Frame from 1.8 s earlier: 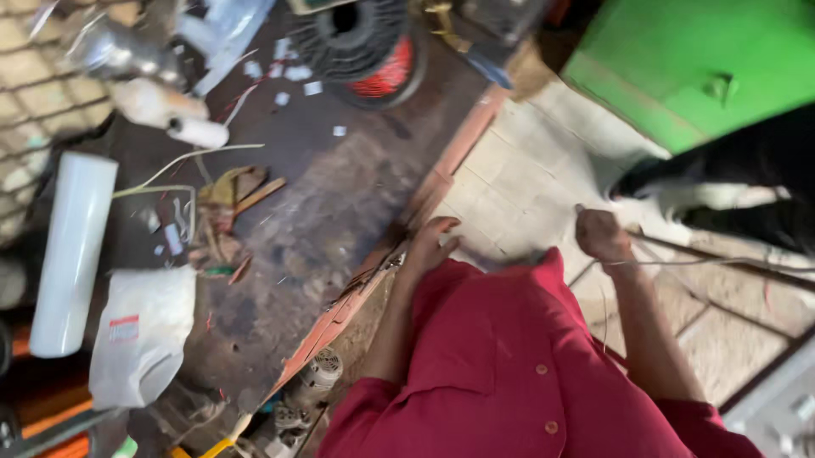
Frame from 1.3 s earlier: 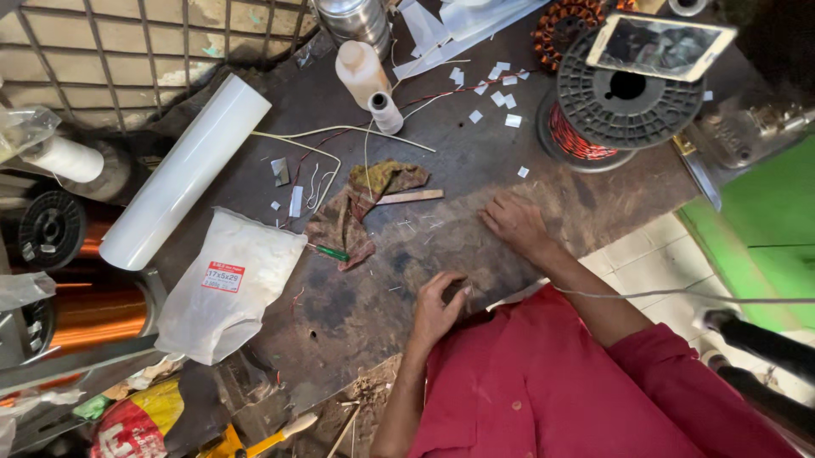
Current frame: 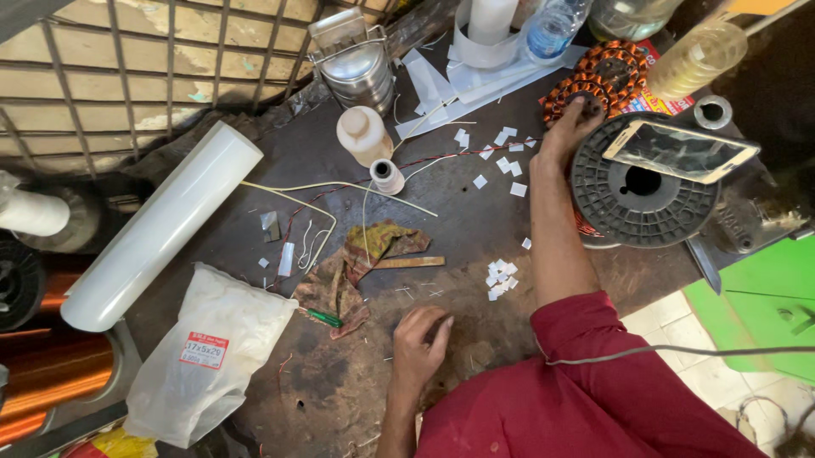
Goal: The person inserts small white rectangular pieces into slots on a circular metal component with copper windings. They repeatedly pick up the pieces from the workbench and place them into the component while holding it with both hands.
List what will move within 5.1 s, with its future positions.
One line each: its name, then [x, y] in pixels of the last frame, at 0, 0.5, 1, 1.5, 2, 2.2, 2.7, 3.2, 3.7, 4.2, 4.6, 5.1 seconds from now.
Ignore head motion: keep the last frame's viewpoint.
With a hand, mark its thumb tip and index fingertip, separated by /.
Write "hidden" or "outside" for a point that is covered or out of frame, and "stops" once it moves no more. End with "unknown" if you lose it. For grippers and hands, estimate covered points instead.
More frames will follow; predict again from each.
copper-wound stator with shaft: [573, 102] [494, 125] [451, 205] [468, 277] [507, 331] [500, 336] [462, 381] [440, 346] [456, 345] [451, 350] [450, 358] [451, 357]
dirty patterned rag: [357, 265] [357, 265] [357, 265] [357, 265] [334, 292] [276, 340] [417, 354] [449, 356] stops
left hand: [447, 320]/[442, 313] [456, 324]/[452, 317] [610, 398]/[693, 375] outside [298, 321]/[293, 307] [271, 395]/[268, 374] [414, 418]/[397, 387] [415, 407]/[390, 376] [462, 352]/[446, 332] [455, 354]/[438, 337] [459, 360]/[442, 344] [466, 355]/[440, 339]
right hand: [578, 101]/[589, 99] [515, 108]/[510, 108] [452, 142]/[454, 170] [472, 211]/[472, 236] [515, 256]/[512, 282] [510, 259]/[510, 286] [449, 304]/[455, 331] [426, 287]/[435, 306] [474, 292]/[466, 299] [497, 335]/[482, 319] [526, 299]/[517, 291] [523, 306]/[523, 300]

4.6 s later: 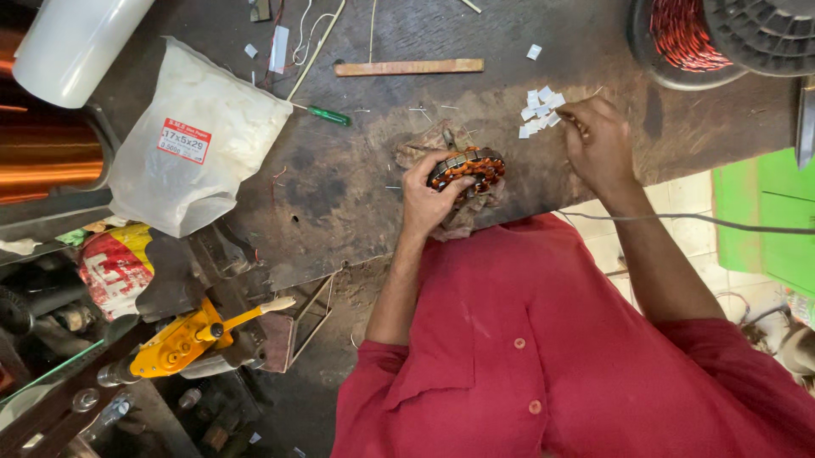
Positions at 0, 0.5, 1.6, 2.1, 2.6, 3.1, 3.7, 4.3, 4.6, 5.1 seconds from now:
small white paper piece: hidden [559, 133] [487, 178] [485, 182] [487, 192] [495, 182] [475, 174] [471, 172] [466, 169] [471, 173]
left hand: [469, 177]/[455, 156] [479, 172]/[456, 147] [461, 190]/[460, 175] [475, 186]/[466, 187] [474, 187]/[468, 185] [473, 192]/[468, 187] [473, 189]/[469, 186] [473, 187]/[469, 189] [472, 185]/[468, 189] [471, 185]/[467, 174]
right hand: [568, 123]/[561, 110] [559, 132]/[562, 125] [494, 175]/[493, 170] [494, 179]/[492, 179] [483, 190]/[496, 192] [494, 185]/[501, 181] [480, 173]/[482, 174] [475, 174]/[473, 174] [473, 171]/[467, 167] [475, 182]/[476, 170]

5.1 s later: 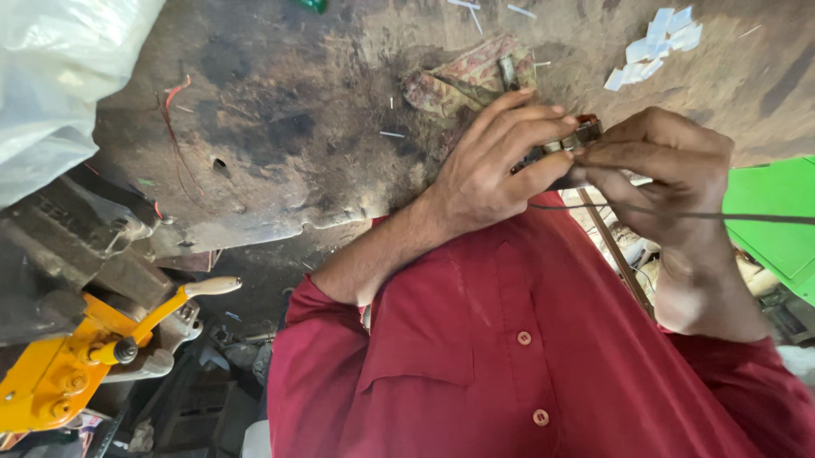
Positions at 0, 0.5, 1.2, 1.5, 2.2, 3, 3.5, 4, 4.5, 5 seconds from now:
copper-wound stator with shaft: [555, 144] [551, 145] [575, 155] [611, 164] [584, 201] [557, 175] [552, 163] [552, 168] stops
small white paper piece: hidden hidden hidden hidden hidden [585, 194] [573, 196] [574, 196] [570, 200] [573, 181]
left hand: [557, 164]/[567, 158] [543, 156]/[558, 146] [563, 167]/[568, 141] [600, 178]/[603, 145] [578, 196]/[572, 184] [551, 179]/[560, 183] [532, 174]/[552, 182] [539, 176]/[553, 183] [535, 184]/[551, 187] [547, 191]/[554, 189]
right hand: [572, 171]/[583, 151] [571, 147]/[589, 141] [691, 79]/[689, 80] [709, 91]/[734, 75] [693, 141]/[701, 128] [584, 195]/[596, 175] [582, 198]/[584, 173] [577, 193]/[587, 176] [587, 200]/[583, 178] [595, 184]/[588, 186]

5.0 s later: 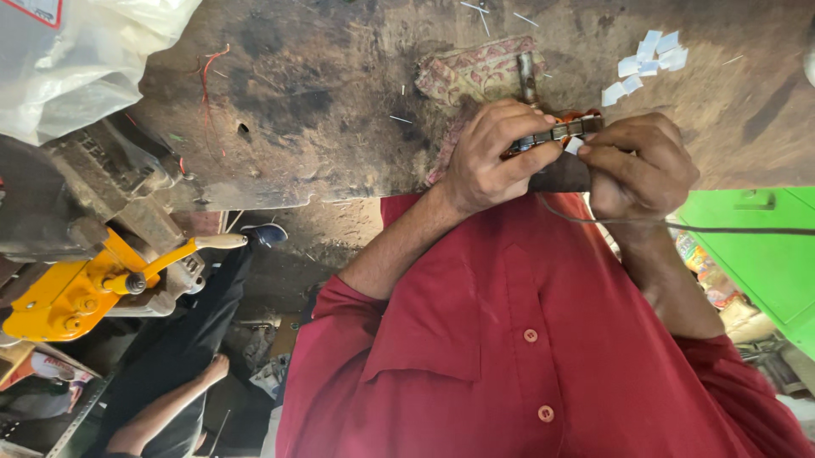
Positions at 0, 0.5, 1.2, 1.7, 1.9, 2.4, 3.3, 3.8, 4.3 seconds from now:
copper-wound stator with shaft: [551, 134] [551, 138] [549, 139] [545, 137] [543, 140] [540, 135] [519, 153] [527, 154] [513, 141]
small white paper piece: [574, 146] [572, 148] [562, 142] [563, 145] [559, 138] [557, 133] hidden hidden hidden
small white paper piece: hidden hidden hidden hidden hidden hidden [685, 67] [697, 100] [539, 163]
left hand: [549, 158]/[554, 148] [545, 155]/[554, 151] [551, 157]/[545, 161] [552, 155]/[537, 160] [554, 157]/[537, 163] [548, 152]/[541, 151] [530, 169]/[517, 127] [522, 159]/[510, 149] [511, 153]/[503, 156]
right hand: [596, 152]/[588, 149] [591, 146]/[584, 153] [572, 144]/[571, 155] [565, 145]/[584, 134] [561, 137]/[581, 128] [572, 136]/[589, 128] [698, 84]/[697, 68] [705, 92]/[714, 80] [546, 164]/[543, 143]

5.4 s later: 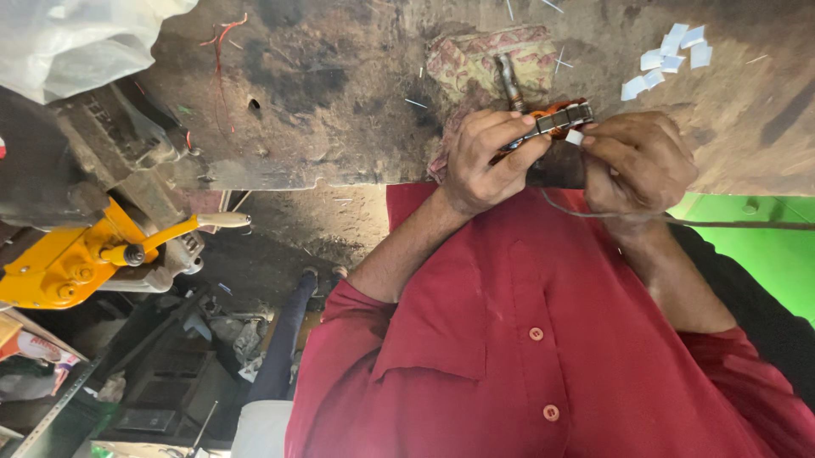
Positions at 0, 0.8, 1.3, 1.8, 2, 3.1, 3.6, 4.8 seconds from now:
copper-wound stator with shaft: [542, 127] [538, 134] [540, 134] [537, 137] [538, 136] [533, 141] [549, 154] [511, 126]
small white paper piece: [574, 137] [559, 142] [556, 141] [554, 144] [553, 143] hidden hidden hidden
small white paper piece: hidden hidden hidden hidden hidden hidden [714, 82] [535, 145]
left hand: [527, 150]/[546, 140] [533, 148]/[543, 145] [537, 151]/[546, 147] [542, 150]/[539, 155] [542, 150]/[535, 157] [528, 147]/[516, 110] [559, 160]/[540, 113] [503, 139]/[510, 135]
right hand: [593, 138]/[591, 144] [583, 146]/[574, 144] [568, 141]/[562, 149] [555, 142]/[573, 115] [551, 143]/[572, 114] [548, 139]/[553, 112] [707, 78]/[715, 61] [536, 143]/[540, 126]

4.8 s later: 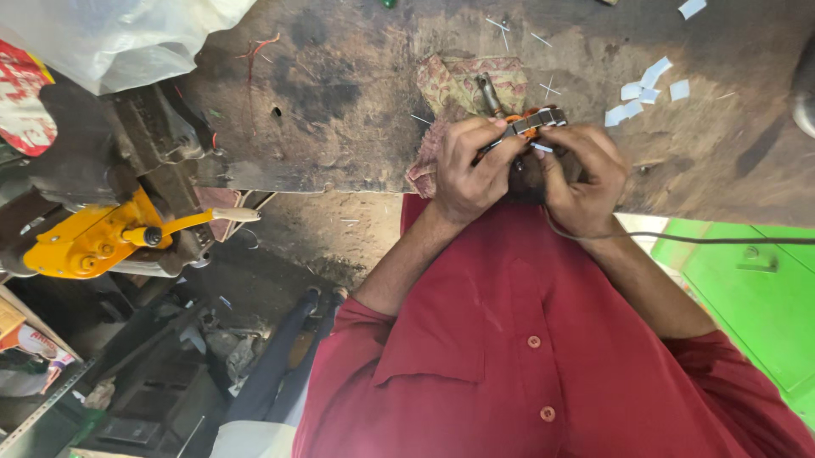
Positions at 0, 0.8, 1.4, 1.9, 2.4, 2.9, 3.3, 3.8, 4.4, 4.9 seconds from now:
small white paper piece: [541, 148] [552, 163] [538, 151] [527, 139] [532, 140] [533, 141] [534, 153] hidden hidden hidden
left hand: [512, 143]/[519, 136] [512, 157]/[522, 144] [514, 160]/[522, 153] [521, 151]/[522, 151] [524, 152]/[523, 154] [521, 151]/[524, 156] [523, 154]/[520, 160] [522, 159]/[516, 169] [520, 154]/[517, 153] [519, 161]/[510, 116]
right hand: [542, 147]/[546, 130] [558, 159]/[565, 143] [560, 149]/[548, 149] [534, 146]/[528, 147] [525, 163]/[531, 149] [535, 159]/[535, 155] [551, 151]/[547, 146] [535, 152]/[554, 129] [544, 146]/[556, 121] [681, 77]/[666, 57]

